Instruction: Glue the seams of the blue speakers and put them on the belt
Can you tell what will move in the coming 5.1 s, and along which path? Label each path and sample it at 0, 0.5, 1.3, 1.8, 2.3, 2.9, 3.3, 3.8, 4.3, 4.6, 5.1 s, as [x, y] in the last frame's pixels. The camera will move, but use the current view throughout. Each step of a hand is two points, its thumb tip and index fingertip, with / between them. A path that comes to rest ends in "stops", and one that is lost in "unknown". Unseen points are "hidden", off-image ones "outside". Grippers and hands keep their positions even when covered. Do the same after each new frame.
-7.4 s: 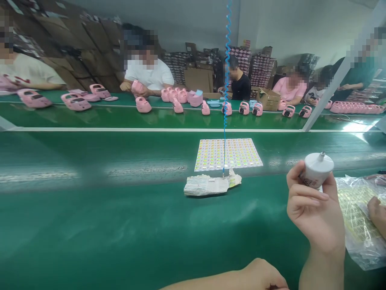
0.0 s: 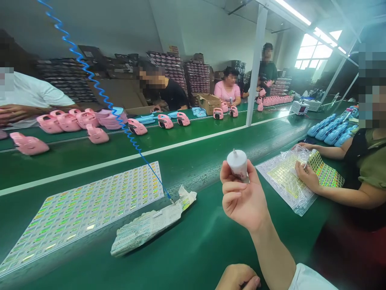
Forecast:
right hand: [243, 164]/[224, 164] [242, 164]/[224, 164] [247, 164]/[231, 163] [244, 161]/[232, 163] [246, 164]/[234, 163] [246, 164]/[232, 163] stops

